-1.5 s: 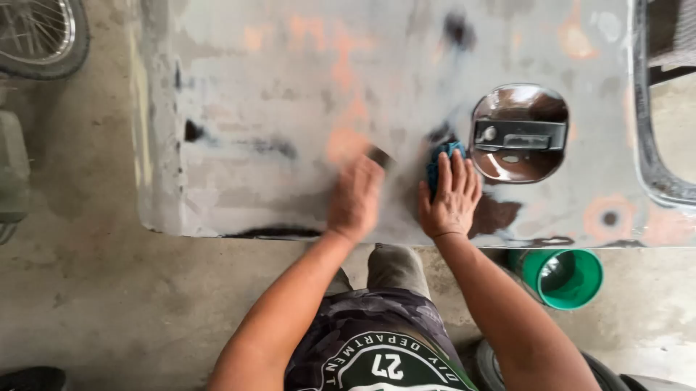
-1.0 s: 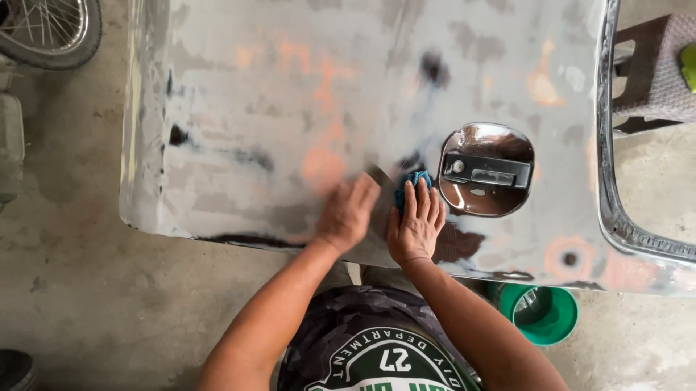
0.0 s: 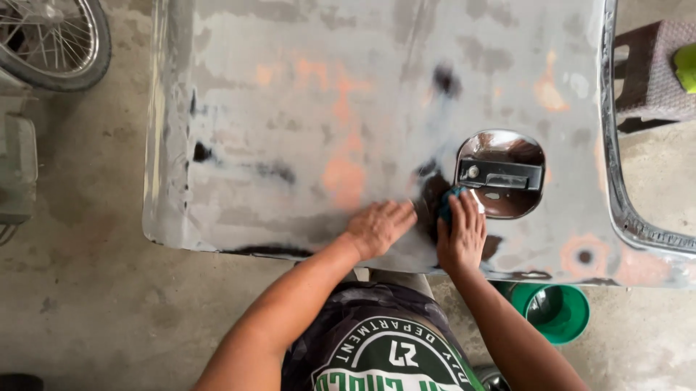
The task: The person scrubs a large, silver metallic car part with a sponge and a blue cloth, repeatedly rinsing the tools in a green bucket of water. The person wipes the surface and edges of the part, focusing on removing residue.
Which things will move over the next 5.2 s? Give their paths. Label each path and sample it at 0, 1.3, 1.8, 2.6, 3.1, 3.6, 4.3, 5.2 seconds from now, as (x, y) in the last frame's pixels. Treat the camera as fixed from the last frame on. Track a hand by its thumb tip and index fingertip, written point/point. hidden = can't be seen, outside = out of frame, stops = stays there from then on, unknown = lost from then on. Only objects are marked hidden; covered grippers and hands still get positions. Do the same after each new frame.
dark sanding sponge block: (416, 211) (334, 117) (367, 116) (372, 144) (341, 177) (321, 210) (260, 170) (381, 178)
blue cloth: (452, 205) (461, 196) (462, 195) (461, 198) (455, 199) (450, 199) (387, 213) (303, 196)
left hand: (387, 212)/(402, 198) (342, 140)/(337, 121) (373, 143)/(374, 124) (358, 163)/(366, 147) (325, 203)/(341, 185) (305, 225)/(320, 216) (270, 194)/(265, 171) (313, 207)/(297, 170)
right hand: (441, 222)/(454, 197) (444, 208)/(466, 184) (446, 204)/(469, 182) (444, 206)/(467, 185) (436, 205)/(461, 185) (435, 203)/(460, 185) (376, 230)/(388, 201) (368, 187)/(389, 172)

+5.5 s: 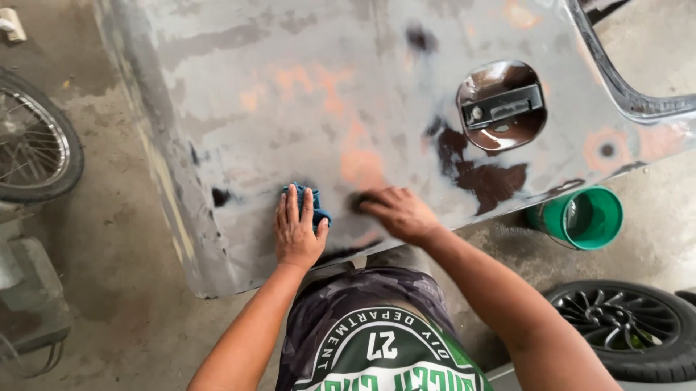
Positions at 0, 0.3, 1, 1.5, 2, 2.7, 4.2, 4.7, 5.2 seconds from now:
dark sanding sponge block: (364, 202) (385, 169) (428, 125) (455, 93) (442, 96) (393, 89) (339, 136) (361, 170) (359, 156)
blue cloth: (306, 206) (322, 180) (301, 133) (294, 135) (296, 137) (295, 139) (291, 137) stops
left hand: (325, 220)/(307, 189) (347, 190)/(322, 159) (326, 137)/(294, 116) (313, 132)/(281, 119) (316, 138)/(285, 120) (317, 139)/(285, 121) (314, 141)/(285, 119) (311, 148)/(281, 127) (310, 144)/(280, 124)
right hand: (379, 212)/(362, 204) (394, 185)/(384, 172) (437, 139)/(430, 121) (466, 108)/(461, 94) (451, 111)/(447, 95) (405, 106)/(398, 90) (366, 146)/(343, 134) (392, 171)/(365, 167) (386, 163)/(361, 159)

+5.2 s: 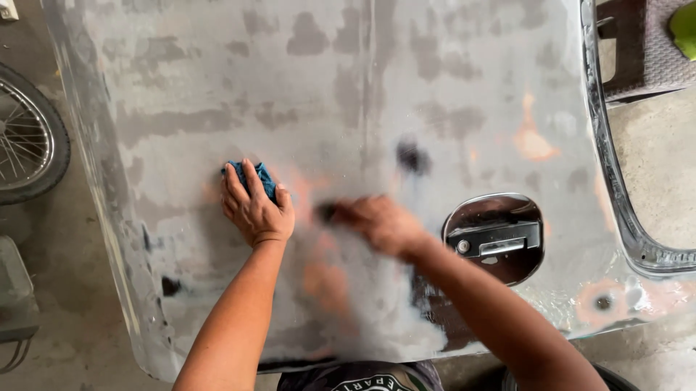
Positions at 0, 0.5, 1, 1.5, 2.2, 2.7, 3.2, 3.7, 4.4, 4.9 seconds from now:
dark sanding sponge block: (332, 213) (336, 191) (358, 102) (425, 110) (481, 175) (544, 235) (572, 231) (549, 213) (384, 272) (386, 257)
blue cloth: (251, 181) (252, 179) (258, 181) (266, 181) (277, 170) (424, 91) (372, 158) (458, 256) (281, 262) (278, 255)
left hand: (280, 187)/(245, 160) (280, 184)/(245, 159) (283, 188)/(252, 161) (287, 188)/(260, 160) (295, 174)/(265, 151) (443, 104)/(426, 58) (373, 185)/(372, 151) (467, 305)/(480, 266) (306, 276)/(281, 248) (306, 273)/(284, 240)
right hand: (362, 227)/(333, 217) (374, 205)/(345, 196) (382, 121)/(366, 103) (435, 136)/(425, 114) (489, 202)/(487, 177) (536, 259)/(547, 240) (561, 250)/(575, 231) (541, 234)/(554, 214) (414, 282)/(384, 270) (418, 268)/(393, 257)

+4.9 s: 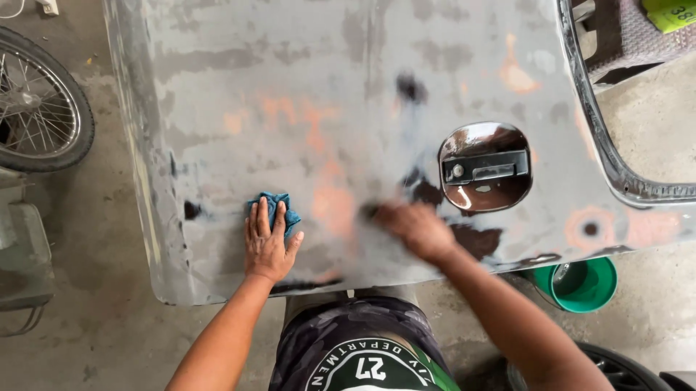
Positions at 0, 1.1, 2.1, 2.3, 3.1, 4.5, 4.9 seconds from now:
dark sanding sponge block: (373, 212) (472, 219) (368, 226) (372, 228) (453, 221) (384, 225) (370, 190)
blue cloth: (274, 214) (319, 136) (272, 255) (273, 249) (297, 200) (317, 181) (318, 181)
left hand: (300, 230)/(280, 200) (340, 153)/(326, 125) (298, 258)/(268, 240) (296, 259)/(269, 236) (320, 215)/(304, 185) (339, 200)/(325, 168) (340, 201)/(327, 170)
right hand: (403, 220)/(380, 210) (466, 238)/(473, 217) (381, 245)/(367, 226) (395, 243)/(376, 227) (457, 240)/(456, 218) (400, 255)/(383, 231) (391, 212)/(371, 191)

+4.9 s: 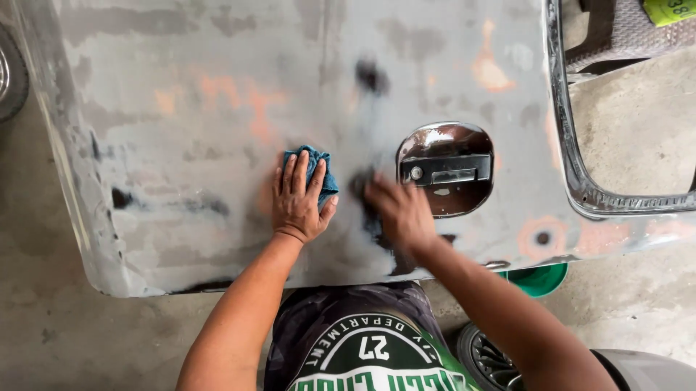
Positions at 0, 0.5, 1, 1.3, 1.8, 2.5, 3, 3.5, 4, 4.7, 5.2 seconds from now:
dark sanding sponge block: (368, 186) (387, 137) (420, 89) (355, 243) (386, 225) (480, 275) (526, 373) outside outside (489, 298) (453, 283)
blue cloth: (310, 173) (311, 176) (313, 169) (314, 170) (321, 166) (358, 283) (485, 276) outside outside (506, 290) (469, 271)
left hand: (333, 196)/(321, 160) (334, 197)/(322, 161) (336, 195)/(325, 159) (331, 194)/(326, 158) (343, 191)/(334, 154) (363, 310)/(371, 278) (478, 292)/(493, 276) outside outside (500, 295)/(502, 289) (468, 277)/(466, 270)
right hand: (389, 211)/(368, 188) (401, 152)/(390, 136) (421, 120)/(415, 98) (382, 256)/(360, 239) (411, 250)/(392, 225) (481, 299)/(476, 277) (536, 380)/(533, 361) outside outside (487, 299)/(487, 298) (451, 281)/(451, 278)

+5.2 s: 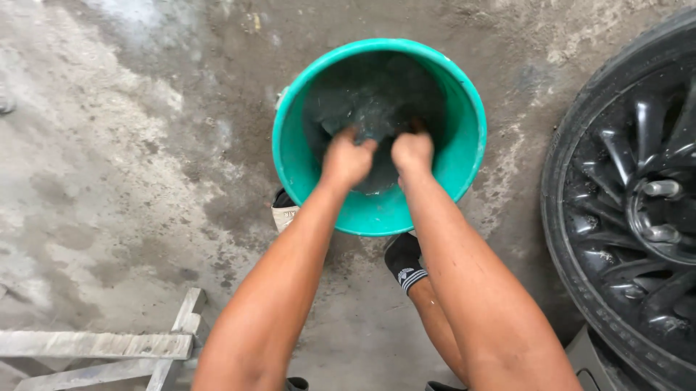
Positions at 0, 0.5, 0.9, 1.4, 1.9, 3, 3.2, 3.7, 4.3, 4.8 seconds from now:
dark sanding sponge block: (411, 126) (432, 120) (401, 160) (424, 133) (407, 161) (491, 265) outside hidden hidden hidden
blue cloth: (364, 122) (383, 130) (374, 163) (386, 152) (377, 176) (418, 302) hidden hidden hidden hidden
left hand: (370, 140)/(359, 127) (357, 131)/(334, 127) (352, 123)/(357, 125) (366, 129)/(351, 117) (359, 128)/(374, 131) (431, 275)/(419, 247) unknown
right hand: (399, 139)/(403, 122) (419, 124)/(426, 107) (394, 168)/(392, 149) (414, 141)/(423, 131) (396, 177)/(397, 154) (499, 278)/(479, 256) outside unknown

